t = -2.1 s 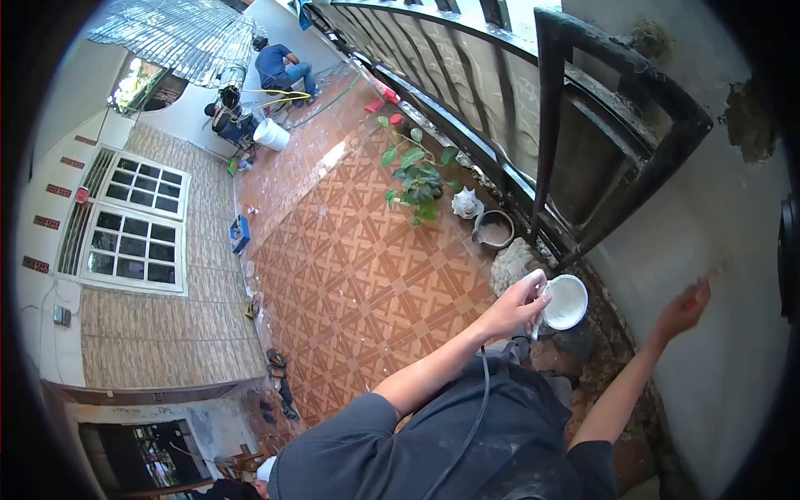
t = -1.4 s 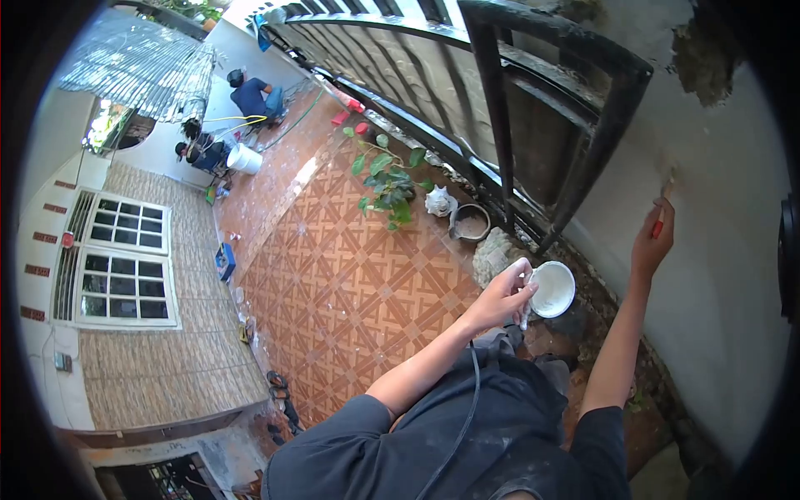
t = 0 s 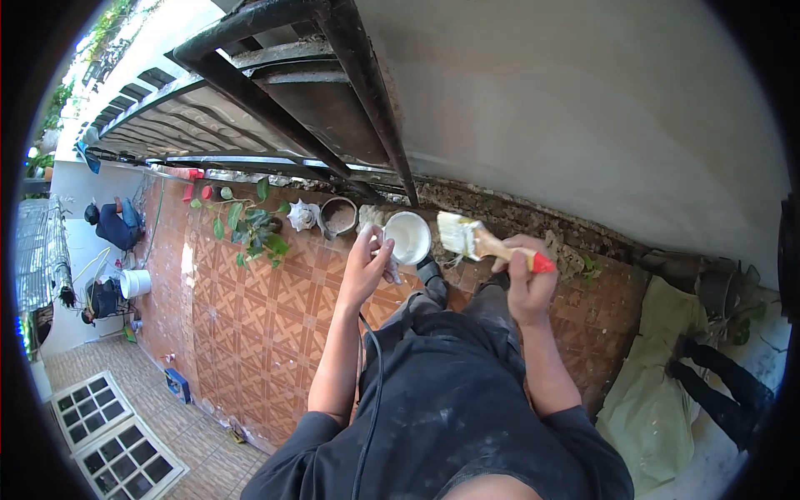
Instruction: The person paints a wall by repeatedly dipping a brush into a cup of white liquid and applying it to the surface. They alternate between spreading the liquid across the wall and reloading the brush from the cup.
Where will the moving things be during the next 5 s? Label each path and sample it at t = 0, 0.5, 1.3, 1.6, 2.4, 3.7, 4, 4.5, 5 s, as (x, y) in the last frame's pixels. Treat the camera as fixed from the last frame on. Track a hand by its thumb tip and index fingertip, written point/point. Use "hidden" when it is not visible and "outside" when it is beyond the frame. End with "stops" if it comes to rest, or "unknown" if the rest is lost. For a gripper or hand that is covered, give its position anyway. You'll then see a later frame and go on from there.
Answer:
white plastic paint cup: (406, 237) (457, 246) (539, 254) (562, 250) (516, 231) (406, 214) (411, 213) (421, 216) (431, 208)
wooden paintbrush with red tip: (488, 244) (486, 249) (584, 256) (591, 268) (629, 160) (539, 94) (519, 90) (570, 99) (605, 116)
left hand: (390, 239)/(385, 241) (444, 246)/(433, 247) (529, 259)/(520, 259) (552, 256)/(541, 259) (501, 233)/(491, 234) (386, 217)/(383, 217) (390, 213)/(385, 215) (401, 216)/(395, 217) (411, 208)/(405, 212)
right hand: (515, 250)/(507, 242) (490, 249)/(490, 241) (616, 254)/(604, 251) (616, 279)/(607, 266) (627, 188)/(629, 168) (530, 113)/(535, 101) (517, 115)/(519, 99) (560, 111)/(565, 100) (596, 134)/(602, 120)

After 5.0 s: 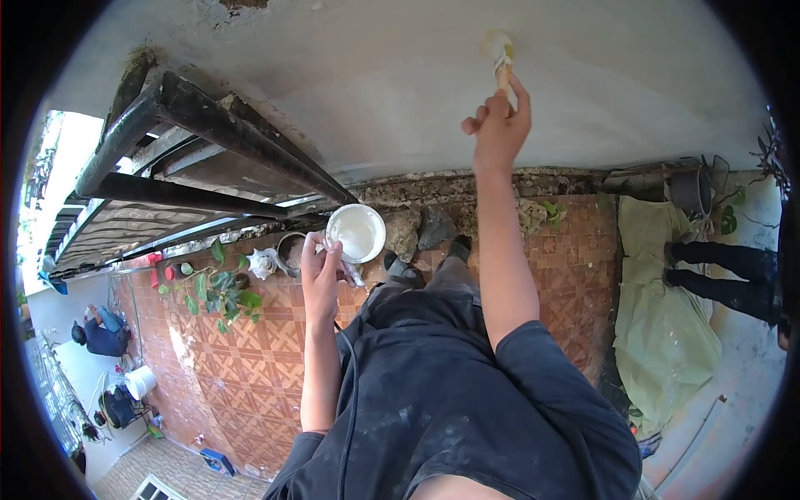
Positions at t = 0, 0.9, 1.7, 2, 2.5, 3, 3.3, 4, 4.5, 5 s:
white plastic paint cup: (355, 234) (371, 223) (368, 234) (395, 230) (455, 220) (477, 223) (453, 244) (396, 252) (394, 227) (347, 237)
wooden paintbrush with red tip: (502, 71) (534, 71) (343, 88) (488, 59) (563, 83) (581, 89) (498, 66) (468, 83) (466, 63) (319, 101)
left hand: (336, 241)/(332, 247) (352, 229)/(345, 233) (349, 242)/(343, 248) (378, 238)/(372, 244) (440, 228)/(431, 230) (464, 232)/(455, 235) (439, 257)/(433, 263) (380, 263)/(373, 267) (375, 231)/(370, 231) (330, 241)/(326, 245)
right hand: (498, 94)/(502, 76) (548, 87)/(544, 81) (360, 104)/(361, 92) (506, 76)/(501, 65) (552, 99)/(560, 95) (569, 107)/(574, 103) (480, 82)/(490, 78) (464, 105)/(467, 98) (444, 84)/(460, 80) (339, 123)/(338, 107)

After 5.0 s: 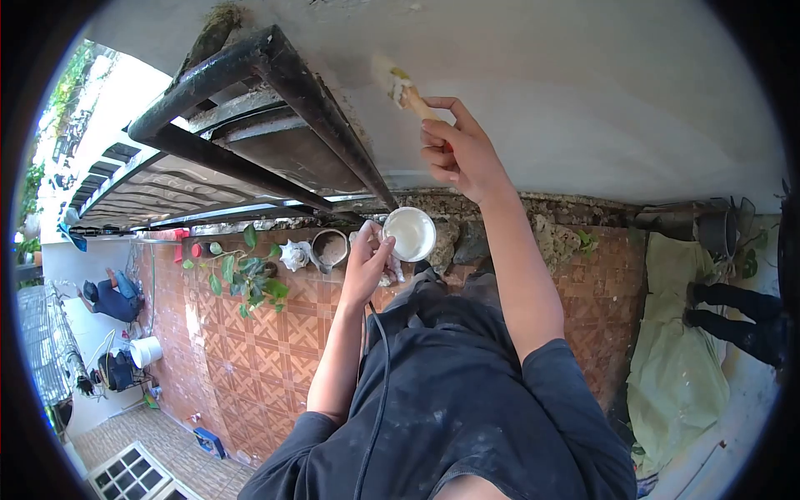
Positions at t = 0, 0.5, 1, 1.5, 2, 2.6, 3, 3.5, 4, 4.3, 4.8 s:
white plastic paint cup: (409, 234) (410, 235) (393, 243) (480, 214) (531, 217) (558, 227) (555, 218) (479, 201) (429, 198) (410, 196) (430, 195)
wooden paintbrush with red tip: (410, 96) (469, 106) (433, 96) (588, 196) (615, 203) (590, 218) (593, 213) (539, 193) (497, 148) (494, 132) (604, 142)
left hand: (391, 235)/(385, 239) (393, 236)/(386, 238) (377, 249)/(372, 250) (465, 221)/(458, 219) (519, 228)/(511, 229) (549, 235)/(541, 233) (543, 225)/(536, 225) (465, 212)/(456, 214) (413, 206)/(407, 206) (393, 205)/(384, 204) (411, 200)/(403, 198)
right hand: (428, 120)/(426, 105) (456, 125)/(472, 116) (438, 123)/(439, 103) (582, 246)/(587, 231) (627, 216)/(627, 204) (594, 219)/(587, 214) (612, 214)/(606, 207) (568, 210)/(554, 196) (526, 176)/(514, 156) (518, 162)/(507, 144) (610, 166)/(607, 153)

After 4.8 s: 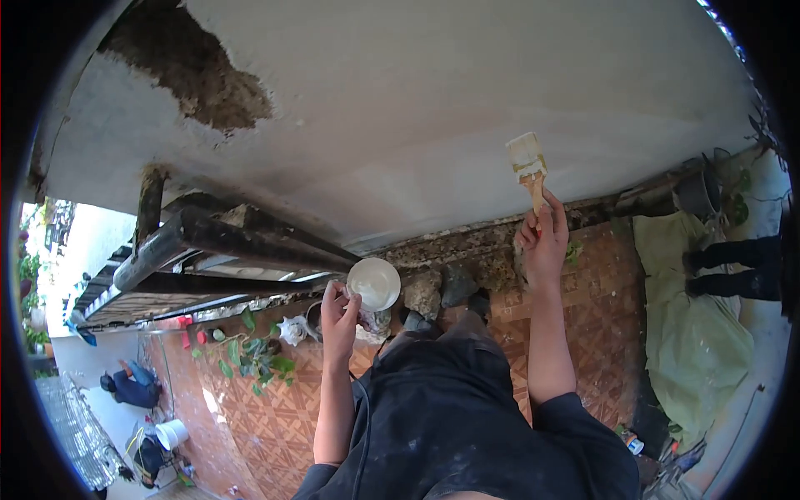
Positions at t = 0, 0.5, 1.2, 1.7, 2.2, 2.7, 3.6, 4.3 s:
white plastic paint cup: (374, 284) (409, 282) (453, 272) (479, 270) (494, 265) (504, 265) (446, 288) (391, 298)
wooden paintbrush with red tip: (532, 181) (559, 155) (562, 147) (583, 150) (621, 152) (532, 150) (467, 159) (462, 163)
left hand: (358, 294)/(351, 293) (392, 289)/(385, 290) (438, 282)/(431, 280) (466, 280)/(457, 279) (481, 274)/(473, 274) (491, 273)/(485, 271) (431, 295)/(424, 291) (374, 306)/(368, 303)
right hand: (544, 206)/(540, 191) (569, 174)/(564, 161) (573, 170)/(567, 158) (591, 171)/(585, 159) (626, 170)/(622, 160) (547, 173)/(538, 158) (487, 181)/(478, 165) (470, 199)/(468, 172)

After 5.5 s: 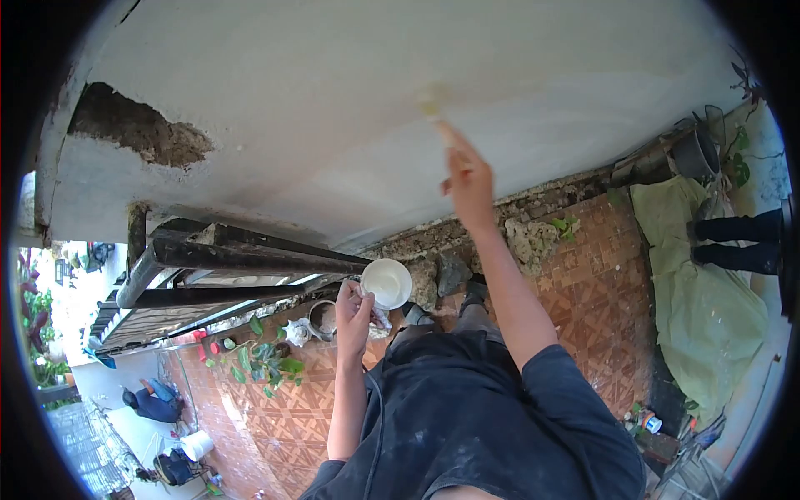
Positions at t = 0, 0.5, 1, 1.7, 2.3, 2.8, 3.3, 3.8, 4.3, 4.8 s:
white plastic paint cup: (386, 284) (394, 280) (391, 284) (402, 275) (422, 270) (436, 273) (443, 281) (422, 302) (402, 331) (418, 333)
wooden paintbrush with red tip: (442, 124) (448, 133) (447, 128) (478, 117) (543, 120) (389, 165) (600, 136) (500, 128) (563, 126) (508, 109)
left hand: (371, 292)/(365, 291) (378, 288)/(372, 284) (376, 294)/(371, 294) (387, 286)/(380, 285) (405, 279)/(398, 276) (421, 284)/(414, 282) (430, 293)/(424, 295) (409, 316)/(402, 316) (388, 343)/(383, 343) (404, 344)/(398, 346)
right hand: (464, 148)/(464, 127) (471, 152)/(463, 137) (471, 143)/(463, 134) (487, 131)/(483, 123) (540, 134)/(540, 125) (412, 182)/(408, 162) (593, 144)/(602, 135) (503, 148)/(503, 128) (559, 143)/(560, 128) (519, 122)/(514, 110)

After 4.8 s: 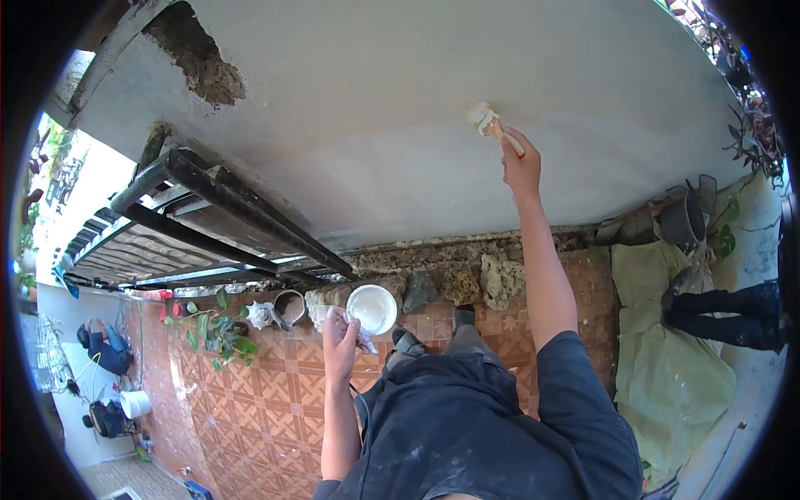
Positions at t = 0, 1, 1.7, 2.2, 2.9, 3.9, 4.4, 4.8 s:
white plastic paint cup: (371, 310) (459, 287) (472, 285) (493, 279) (467, 293) (481, 288) (481, 283) (487, 284)
wooden paintbrush with red tip: (495, 129) (508, 143) (582, 167) (582, 141) (521, 128) (537, 131) (553, 145) (515, 137)
left hand: (356, 317)/(350, 318) (448, 299)/(441, 300) (461, 296)/(453, 296) (482, 287)/(473, 286) (456, 303)/(447, 303) (471, 298)/(460, 293) (471, 292)/(459, 286) (475, 292)/(466, 290)
right hand: (502, 141)/(501, 132) (515, 164)/(509, 150) (577, 175)/(579, 169) (572, 153)/(575, 148) (499, 133)/(525, 131) (515, 137)/(540, 130) (547, 175)/(552, 153) (506, 160)/(516, 140)

